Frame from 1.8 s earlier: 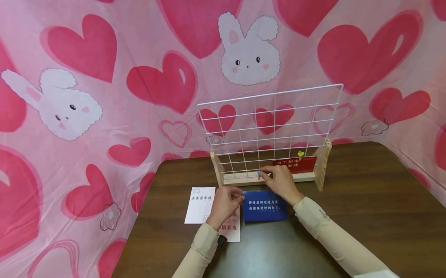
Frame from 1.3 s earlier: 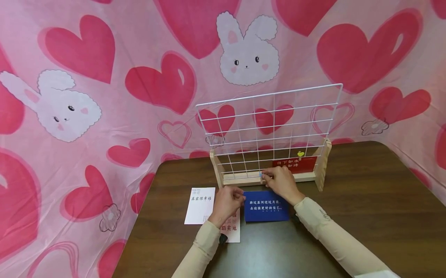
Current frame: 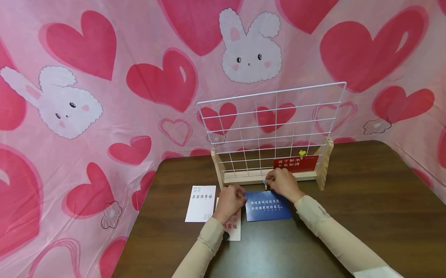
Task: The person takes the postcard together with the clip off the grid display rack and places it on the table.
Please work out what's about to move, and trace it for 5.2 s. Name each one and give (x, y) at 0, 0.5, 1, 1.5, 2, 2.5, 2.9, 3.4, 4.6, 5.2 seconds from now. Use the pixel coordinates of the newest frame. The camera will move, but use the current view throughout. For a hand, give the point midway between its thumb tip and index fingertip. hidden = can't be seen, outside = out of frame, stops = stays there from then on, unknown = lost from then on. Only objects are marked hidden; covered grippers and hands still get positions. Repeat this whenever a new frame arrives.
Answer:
left hand: (246, 198) (246, 200) (246, 200) (246, 199) (247, 198) (251, 198) (252, 198) (257, 191) (268, 168) (274, 167)
right hand: (267, 181) (268, 186) (268, 187) (269, 187) (270, 186) (269, 188) (269, 186) (273, 179) (287, 160) (297, 153)

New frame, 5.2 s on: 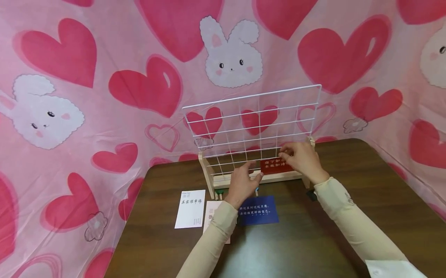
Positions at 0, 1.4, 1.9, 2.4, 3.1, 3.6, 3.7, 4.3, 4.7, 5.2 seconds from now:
red postcard: (282, 164) (282, 164) (282, 164) (282, 165) (282, 167) (281, 169) (281, 170) (284, 180) (288, 186) (292, 191)
wooden clip with yellow heart: hidden (287, 153) (287, 154) (287, 153) (287, 154) (286, 152) (286, 153) (285, 156) (283, 160) (282, 163)
left hand: (260, 168) (265, 166) (264, 167) (263, 165) (265, 164) (264, 165) (264, 166) (266, 173) (269, 179) (272, 183)

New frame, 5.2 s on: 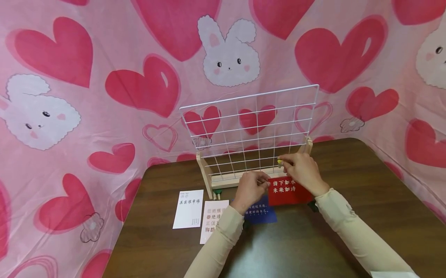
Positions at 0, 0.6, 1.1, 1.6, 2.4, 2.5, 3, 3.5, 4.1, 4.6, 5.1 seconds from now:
red postcard: (290, 191) (292, 194) (294, 197) (296, 201) (296, 202) stops
wooden clip with yellow heart: (280, 163) (281, 166) (283, 168) (285, 171) (286, 175) (286, 177) (286, 178) (286, 180) (284, 183) stops
left hand: (271, 183) (274, 187) (276, 190) (278, 192) (277, 192) (277, 193) stops
right hand: (281, 160) (283, 164) (285, 166) (286, 169) (288, 175) (288, 176) (288, 177) (287, 179) stops

